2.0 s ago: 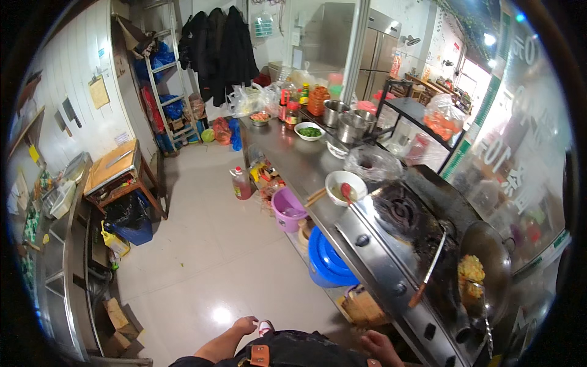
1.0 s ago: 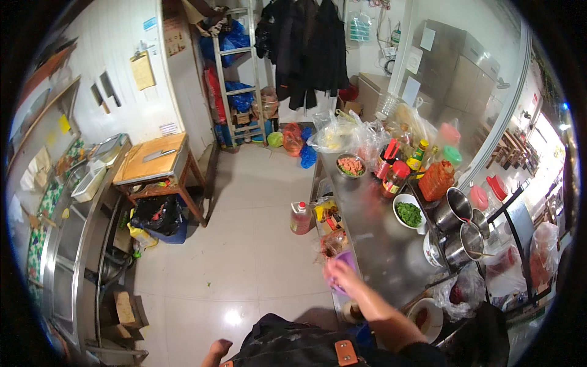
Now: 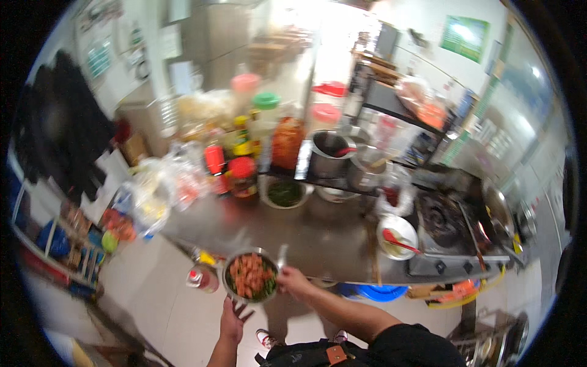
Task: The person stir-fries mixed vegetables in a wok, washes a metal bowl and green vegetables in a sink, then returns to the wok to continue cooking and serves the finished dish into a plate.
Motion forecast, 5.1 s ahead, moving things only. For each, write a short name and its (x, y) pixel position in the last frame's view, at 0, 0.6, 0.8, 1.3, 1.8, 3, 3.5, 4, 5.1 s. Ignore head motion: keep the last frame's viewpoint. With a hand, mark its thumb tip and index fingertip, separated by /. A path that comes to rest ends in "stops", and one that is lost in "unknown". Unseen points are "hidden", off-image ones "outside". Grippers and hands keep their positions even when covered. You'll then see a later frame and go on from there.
small steel bowl: (251, 276) (481, 240) (498, 208) (507, 188) (500, 185) (406, 262) (322, 252) (318, 250) (341, 250)
seasoning spoon: (377, 162) (377, 162) (377, 162) (377, 162) (377, 162) (377, 162) (377, 162) (368, 167) (503, 188)
left hand: (229, 299)/(235, 294) (460, 230)/(457, 233) (492, 197)/(487, 190) (496, 192)/(508, 192) (491, 187)/(492, 170) (381, 278)/(377, 260) (305, 271)/(298, 257) (301, 270)/(295, 257) (301, 266)/(300, 257)
right hand: (273, 277)/(273, 279) (433, 332)/(424, 334) (438, 343)/(431, 342) (436, 355)/(431, 355) (437, 353)/(431, 354) (495, 229)/(494, 227) (401, 165)/(398, 159) (377, 164)/(375, 166) (519, 204)/(515, 201)

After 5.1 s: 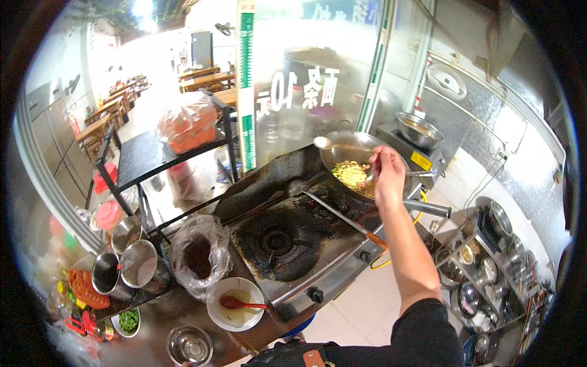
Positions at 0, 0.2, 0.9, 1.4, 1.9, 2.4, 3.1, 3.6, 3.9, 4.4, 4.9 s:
long metal spatula: (412, 173) (412, 173) (412, 173) (412, 173) (412, 173) (393, 155) (383, 159) (389, 165) (388, 165) (398, 159) (378, 150)
seasoning spoon: (344, 146) (368, 173) (150, 269) hidden hidden hidden hidden hidden hidden hidden hidden
large wok: (360, 165) (360, 165) (360, 165) (360, 165) (360, 165) (360, 165) (369, 171) (372, 170) (373, 171) (377, 169) (382, 168)
left hand: (190, 363)/(187, 353) (192, 360)/(191, 357) outside/(170, 359) (341, 328)/(344, 319) (404, 268)/(413, 251) (431, 227)/(434, 204) (435, 219)/(429, 206) (437, 218)/(431, 205) (436, 219)/(430, 206) (439, 216)/(433, 203) (441, 214)/(435, 201)
right hand: (386, 149)/(377, 149) (377, 159)/(377, 161) (158, 262)/(156, 255) (497, 201)/(492, 203) (425, 188)/(419, 169) (417, 154)/(412, 151) (395, 151)/(395, 145) (400, 143)/(400, 143) (403, 151)/(402, 151) (410, 142)/(408, 138) (391, 141)/(392, 142)

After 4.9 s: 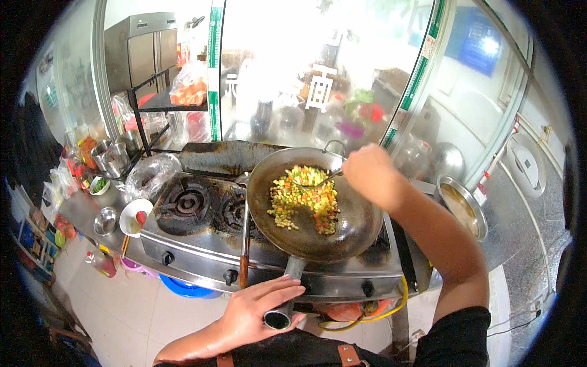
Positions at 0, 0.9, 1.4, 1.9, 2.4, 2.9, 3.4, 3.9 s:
long metal spatula: (325, 180) (293, 207) (365, 220) (330, 179) (362, 184) (342, 207) (309, 208) (344, 196)
left hand: (302, 315)/(302, 289) (304, 317)/(305, 291) (300, 314)/(301, 288) (295, 314)/(296, 288) (289, 313)/(290, 286) (288, 313)/(288, 287) (292, 315)/(293, 288) (272, 330)/(261, 275)
right hand: (352, 179)/(358, 182) (323, 217)/(330, 217) (420, 236)/(425, 228) (359, 197)/(367, 193) (390, 176)/(395, 170) (374, 198)/(380, 196) (339, 200)/(344, 204) (386, 198)/(398, 199)

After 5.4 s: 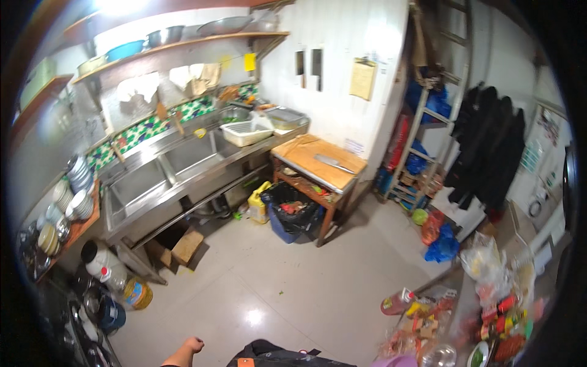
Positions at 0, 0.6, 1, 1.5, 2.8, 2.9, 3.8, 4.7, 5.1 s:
small steel bowl: (438, 355) (269, 222) (245, 172) (203, 146) (190, 139) (191, 141) (188, 136) stops
left hand: (204, 345)/(203, 344) (196, 253)/(196, 252) (188, 164)/(187, 160) (169, 122)/(164, 116) (200, 158)/(199, 153) (201, 161)/(203, 157) (188, 158)/(188, 157) (192, 154)/(189, 154) (187, 149)/(186, 153)
right hand: outside (284, 243)/(281, 243) (262, 188)/(257, 190) (214, 160)/(213, 164) (203, 157)/(204, 151) (204, 159)/(204, 155) (199, 154)/(202, 148) stops

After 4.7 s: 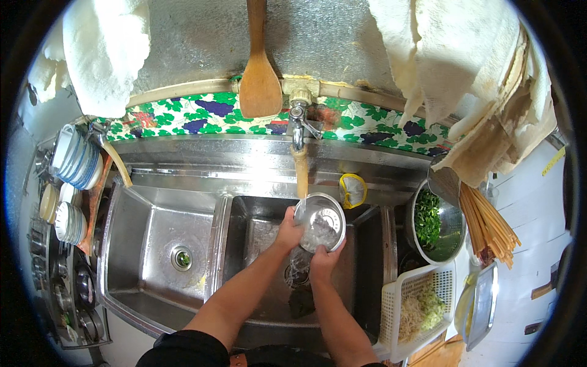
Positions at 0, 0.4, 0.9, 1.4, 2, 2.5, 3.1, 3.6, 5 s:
small steel bowl: (319, 223) (313, 226) (317, 218) (323, 225) (294, 231) (279, 214) (299, 210) (302, 210) (306, 225)
left hand: (306, 219)/(300, 211) (300, 208)/(295, 209) (303, 224)/(299, 210) (302, 233)/(301, 230) (277, 237)/(273, 222) (265, 219)/(271, 217) (280, 213)/(290, 217) (282, 213)/(292, 220) (284, 216)/(280, 222)
right hand: (317, 247)/(339, 228) (317, 247)/(331, 227) (319, 241)/(338, 222) (325, 243)/(342, 235) (309, 228)/(312, 221) (295, 243)/(291, 233) (296, 242)/(294, 236) (297, 240)/(293, 232) (321, 233)/(325, 217)

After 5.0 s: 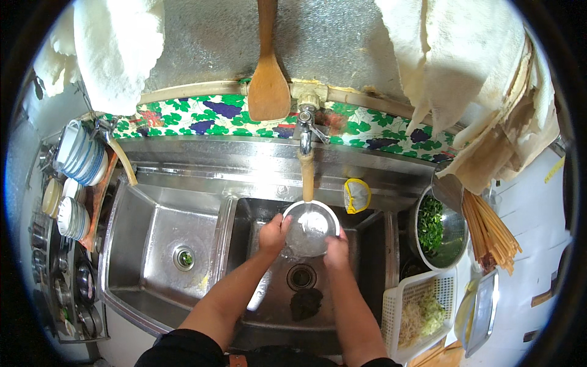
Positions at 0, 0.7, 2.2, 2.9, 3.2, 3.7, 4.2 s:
small steel bowl: (310, 228) (307, 224) (317, 230) (251, 245) (265, 261) (315, 257) (120, 279)
left hand: (288, 219)/(283, 225) (286, 216)/(286, 214) (304, 218)/(311, 218) (261, 279)/(268, 266) (254, 302)/(268, 293) (159, 330)/(158, 331) (114, 336)/(118, 331)
right hand: (324, 237)/(329, 221) (321, 229)/(326, 213) (331, 228)/(334, 217) (283, 176)/(309, 161) (293, 252)/(299, 246) (335, 250)/(336, 245) (128, 279)/(128, 279)

